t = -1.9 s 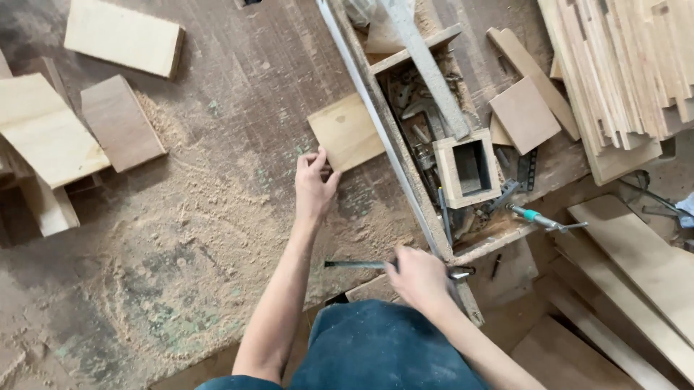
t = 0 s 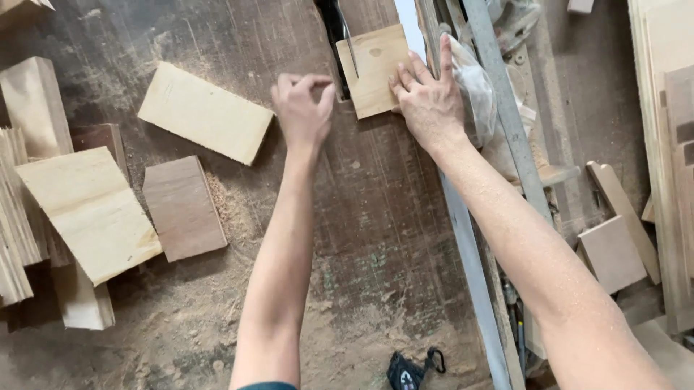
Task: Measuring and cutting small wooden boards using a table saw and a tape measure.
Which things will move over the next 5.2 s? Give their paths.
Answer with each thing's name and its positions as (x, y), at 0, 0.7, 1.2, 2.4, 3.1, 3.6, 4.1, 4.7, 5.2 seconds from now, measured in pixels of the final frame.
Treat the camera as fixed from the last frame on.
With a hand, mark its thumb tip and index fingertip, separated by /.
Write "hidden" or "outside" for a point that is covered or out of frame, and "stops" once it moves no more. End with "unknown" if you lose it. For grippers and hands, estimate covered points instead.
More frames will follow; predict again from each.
pale plywood square with a knot: (377, 70) (370, 38) (365, 7) outside stops
pinkish-brown plywood square: hidden hidden hidden outside outside outside (412, 271) (413, 212) (414, 194)
left hand: (331, 84)/(329, 83) (337, 55)/(337, 67) (278, 38)/(277, 50) (290, 236)/(293, 248) unknown
right hand: (392, 112)/(393, 77) (386, 85)/(384, 48) (384, 59)/(378, 23) outside outside outside (442, 332)/(451, 293) (436, 243)/(431, 224) (432, 229)/(426, 204)

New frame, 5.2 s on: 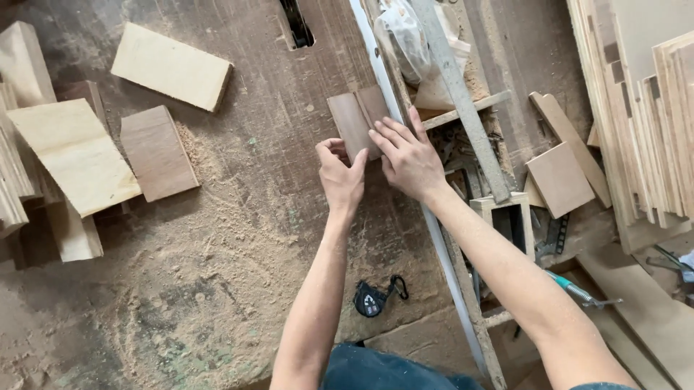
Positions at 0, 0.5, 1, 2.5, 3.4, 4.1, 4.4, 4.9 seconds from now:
pinkish-brown plywood square: (361, 122) (360, 240) (349, 217) (387, 201) (386, 219) outside outside outside
left hand: (364, 150)/(338, 140) (328, 224)/(327, 207) (337, 229)/(334, 224) (372, 237)/(354, 205) (401, 268)/(366, 225) outside outside outside
right hand: (383, 156)/(371, 130) (391, 234)/(390, 204) (406, 287)/(401, 277) (408, 233)/(405, 200) (563, 371)/(557, 337) outside outside outside

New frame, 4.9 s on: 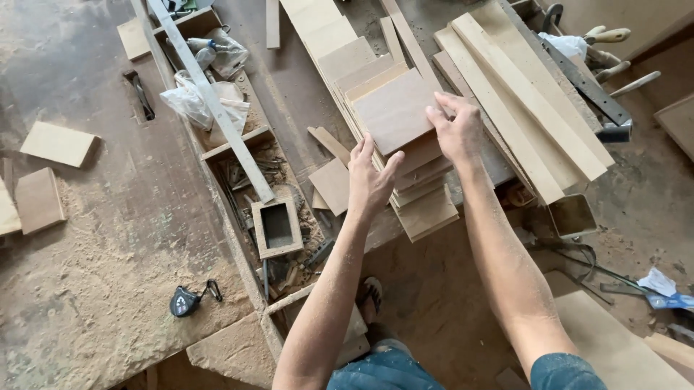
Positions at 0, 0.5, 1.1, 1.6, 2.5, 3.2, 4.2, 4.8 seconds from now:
pinkish-brown plywood square: (396, 110) (226, 327) (128, 260) (179, 240) (158, 230) (165, 229) (153, 225) (137, 174)
left hand: (400, 157)/(367, 136) (230, 323)/(237, 316) (140, 260)/(150, 256) (188, 254)/(186, 254) (181, 254)/(163, 244) (186, 253)/(164, 243) (192, 243)/(156, 229) (171, 216)/(167, 197)
right hand: (424, 108)/(432, 97) (287, 308)/(287, 285) outside/(211, 363) (249, 379)/(271, 349) (229, 317)/(276, 290) (231, 317)/(275, 290) (231, 321)/(275, 292) (173, 206)/(165, 193)

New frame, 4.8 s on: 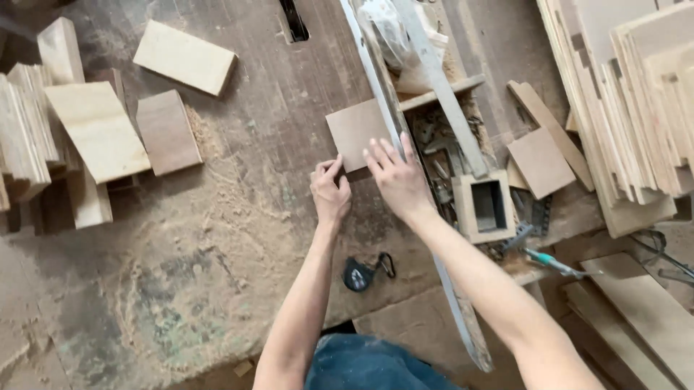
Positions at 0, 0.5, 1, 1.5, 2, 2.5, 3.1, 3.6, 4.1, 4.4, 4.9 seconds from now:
pinkish-brown plywood square: (359, 133) (341, 91) (327, 50) (319, 21) (315, 5) outside outside outside stops
yellowish plywood square: outside outside outside outside outside outside outside outside outside (552, 169) (371, 172)
thin pinkish wood strip: hidden hidden hidden hidden hidden (296, 8) (130, 48) (133, 50) stops
left hand: (344, 180)/(342, 157) (327, 137)/(323, 112) (274, 73)/(273, 66) (287, 19)/(287, 29) (287, 13)/(287, 24) (277, 3)/(280, 14) (119, 35)/(81, 25) unknown
right hand: (375, 175)/(368, 159) (353, 118)/(348, 92) (340, 77)/(335, 47) (329, 50)/(327, 21) (323, 33)/(323, 4) (320, 18)/outside outside (597, 6)/outside outside (604, 241)/(622, 151) (430, 218)/(427, 190)

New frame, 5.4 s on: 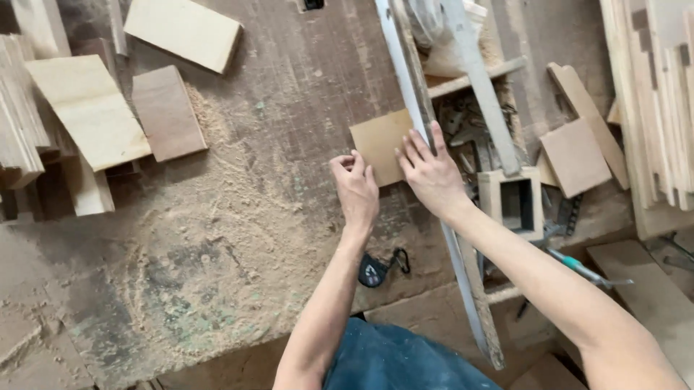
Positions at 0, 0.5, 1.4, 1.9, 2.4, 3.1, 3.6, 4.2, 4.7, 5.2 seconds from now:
yellowish plywood square: (384, 147) (350, 48) outside outside outside outside stops
golden-tan plywood square: outside outside outside outside outside outside outside outside (450, 201) (373, 136)
thin yellowish wood strip: hidden hidden hidden outside outside (163, 80) (167, 74) stops
left hand: (369, 168)/(356, 151) (330, 93)/(301, 69) outside outside outside (149, 76)/(151, 93) (280, 238)/(270, 228) (381, 312)/(366, 292) (452, 246)/(441, 216) (370, 181)/(335, 153)
right hand: (402, 175)/(398, 152) (372, 88)/(365, 49) (347, 12)/outside outside outside outside outside outside (535, 252)/(491, 194) (406, 193)/(401, 164)

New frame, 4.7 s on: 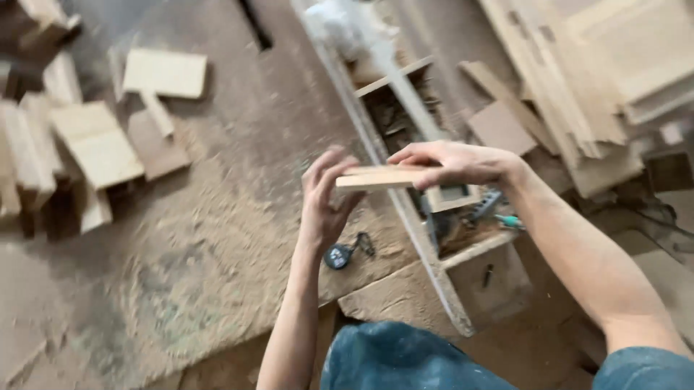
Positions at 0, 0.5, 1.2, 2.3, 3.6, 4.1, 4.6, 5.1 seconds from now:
golden-tan plywood square: (382, 177) (321, 142) (299, 82) (278, 26) outside outside outside hidden
light brown plywood square: hidden hidden hidden hidden hidden (643, 19) (659, 52) (373, 191)
wider tan wood strip: hidden hidden hidden hidden (218, 39) (146, 70) stops
left hand: (358, 190)/(346, 168) (323, 177)/(292, 157) (287, 119)/(273, 101) (250, 35)/(219, 13) (208, 36)/(187, 17) (176, 133)/(139, 128) (319, 253)/(297, 242) (354, 208)/(337, 190)
right hand: (412, 178)/(393, 152) (352, 181)/(343, 156) (320, 104)/(312, 84) (291, 43)/(290, 21) outside (638, 67)/outside (625, 86)/outside (401, 235)/(380, 165)

